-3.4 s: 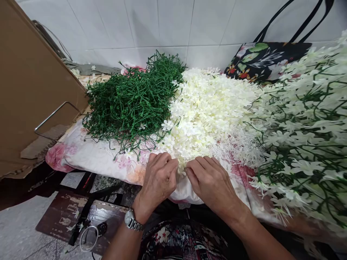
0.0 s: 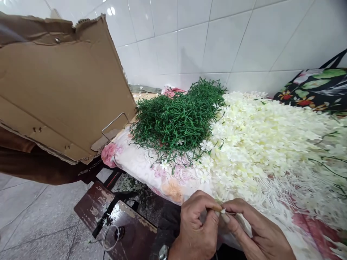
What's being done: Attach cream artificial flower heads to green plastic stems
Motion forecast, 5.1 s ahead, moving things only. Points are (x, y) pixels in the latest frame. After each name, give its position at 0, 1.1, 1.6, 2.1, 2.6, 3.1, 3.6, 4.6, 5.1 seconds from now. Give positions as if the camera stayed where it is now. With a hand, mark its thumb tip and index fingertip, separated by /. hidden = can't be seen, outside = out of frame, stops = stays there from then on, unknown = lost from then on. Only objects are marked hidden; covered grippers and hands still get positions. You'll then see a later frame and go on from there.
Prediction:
cream artificial flower head: (223, 212) (238, 208) (241, 220) (229, 227) (221, 229) (222, 227) (222, 228) (221, 223) (222, 222)
green forked plastic stem: hidden (180, 165) (193, 200) (213, 230) (212, 224) (213, 226) (214, 225) (216, 222) (216, 223)
left hand: (216, 209)/(225, 218) (172, 171)/(178, 176) (185, 199)/(183, 203) (207, 231)/(212, 226) (208, 219)/(212, 227) (210, 222)/(210, 229) (210, 220)/(216, 231) (210, 217)/(218, 229) (215, 217)/(217, 227)
right hand: (226, 215)/(221, 212) (246, 214)/(243, 215) (245, 222)/(242, 221) (236, 229)/(232, 231) (233, 231)/(225, 229) (232, 233)/(226, 236) (229, 229)/(224, 235) (228, 222)/(223, 228) (228, 225)/(221, 220)

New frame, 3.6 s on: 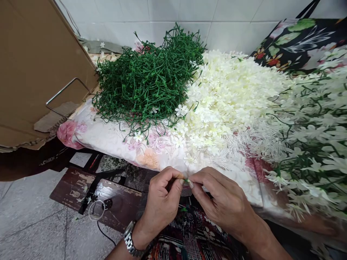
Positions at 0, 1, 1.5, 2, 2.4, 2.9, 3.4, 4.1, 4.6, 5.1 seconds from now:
cream artificial flower head: (190, 183) (190, 179) (191, 178) (195, 176) stops
green forked plastic stem: (184, 182) (186, 179) (186, 180) (189, 177) (192, 179) stops
left hand: (181, 179)/(185, 186) (182, 176)/(187, 184) (185, 175)/(187, 183) (185, 174)/(187, 181) (187, 176)/(191, 183) (189, 174)/(194, 181) (189, 174)/(195, 180) (189, 177)/(197, 184) (190, 177)/(193, 191) (191, 177)/(194, 188)
right hand: (196, 182)/(191, 188) (196, 176)/(191, 182) (195, 179)/(190, 176) (204, 178)/(199, 175) (204, 178)/(200, 181) (204, 173)/(199, 177) stops

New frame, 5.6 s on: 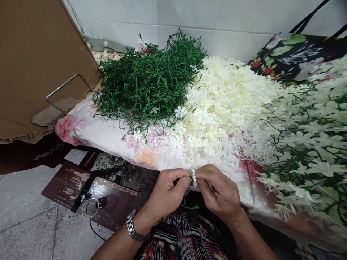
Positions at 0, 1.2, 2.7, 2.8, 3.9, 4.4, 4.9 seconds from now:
cream artificial flower head: (194, 177) (190, 176) (183, 177) (183, 177) (170, 169) (170, 166) (171, 163)
green forked plastic stem: (189, 180) (185, 178) (178, 178) (177, 178) (178, 165) (183, 167) (179, 160)
left hand: (191, 176)/(187, 192) (185, 176)/(187, 190) (180, 180)/(183, 190) (183, 185)/(184, 189) (175, 167)/(183, 166) (176, 167)/(189, 161) (187, 161)/(190, 166)
right hand: (199, 177)/(196, 181) (198, 180)/(195, 176) (197, 188)/(190, 188) (199, 189)/(190, 189) (232, 164)/(226, 165) (224, 158)/(219, 163) (221, 160)/(215, 163)

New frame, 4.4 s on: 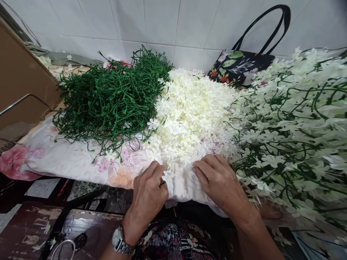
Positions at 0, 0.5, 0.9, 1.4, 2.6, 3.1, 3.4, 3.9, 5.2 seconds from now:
cream artificial flower head: (146, 187) (145, 184) (142, 184) (143, 181) (145, 184) (154, 199) (157, 202) (152, 197) (154, 200)
green forked plastic stem: (162, 183) (154, 179) (150, 180) (151, 179) (153, 185) hidden hidden hidden (165, 192)
cream artificial flower head: (168, 174) (166, 178) (165, 180) (167, 178) (173, 184) (177, 188) (178, 193) stops
left hand: (155, 184)/(168, 175) (163, 178)/(165, 184) (162, 180)/(162, 182) (166, 179)/(164, 175) (172, 182)/(168, 182) (175, 187)/(179, 188) (175, 190)/(181, 191) (175, 191)/(177, 193) (171, 189)/(180, 176)
right hand: (198, 166)/(196, 171) (196, 169)/(193, 171) (197, 168)/(194, 175) (198, 169)/(192, 173) (185, 186)/(182, 187) (184, 186)/(181, 184) (184, 189)/(181, 185) (181, 193)/(180, 185) (184, 192)/(179, 194)

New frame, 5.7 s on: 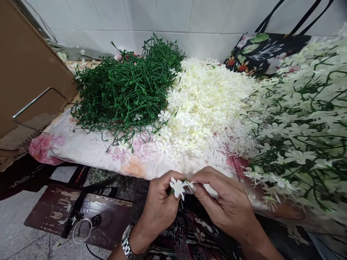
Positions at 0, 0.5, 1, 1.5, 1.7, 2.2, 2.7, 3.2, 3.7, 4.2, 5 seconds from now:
cream artificial flower head: (178, 187) (167, 187) (176, 185) (180, 183) (173, 178) (169, 178) (170, 179) (173, 183) (172, 182) (173, 183) (182, 190)
green forked plastic stem: (184, 183) (182, 183) (184, 181) (174, 186) (180, 178) (182, 178) (181, 179) (182, 180) (182, 180) (183, 181) (186, 183)
cream artificial flower head: (190, 185) (191, 185) (190, 180) (188, 179) (188, 176) (189, 175) (187, 177) (187, 177) (188, 179) stops
left hand: (180, 186)/(189, 187) (184, 183)/(189, 185) (181, 182)/(190, 188) (178, 182)/(187, 188) (180, 178)/(186, 186) (181, 178)/(184, 180) (180, 178)/(185, 182) (179, 180)/(186, 186) (180, 179)/(186, 187) (181, 180)/(186, 188) (179, 187)/(189, 194)
right hand: (195, 184)/(190, 185) (197, 185)/(192, 187) (194, 179)/(193, 185) (192, 177)/(190, 182) (192, 177)/(189, 178) (194, 176)/(196, 176) (192, 180)/(190, 181) (197, 182)/(188, 181) (201, 182)/(187, 181) (199, 181)/(188, 183) (197, 179)/(191, 185)

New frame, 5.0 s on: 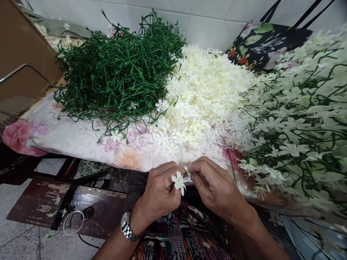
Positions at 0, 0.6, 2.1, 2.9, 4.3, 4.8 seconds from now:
cream artificial flower head: (179, 182) (174, 175) (171, 179) (165, 182) (172, 176) (175, 172)
left hand: (176, 179)/(187, 186) (172, 174)/(182, 176) (180, 175)/(185, 179) (179, 176)/(186, 178) (174, 174)/(183, 175) (174, 171)/(183, 175)
right hand: (195, 171)/(189, 177) (188, 166)/(184, 170) (193, 173)/(190, 180) (193, 176)/(190, 180) (189, 169)/(187, 175) (188, 167)/(186, 173)

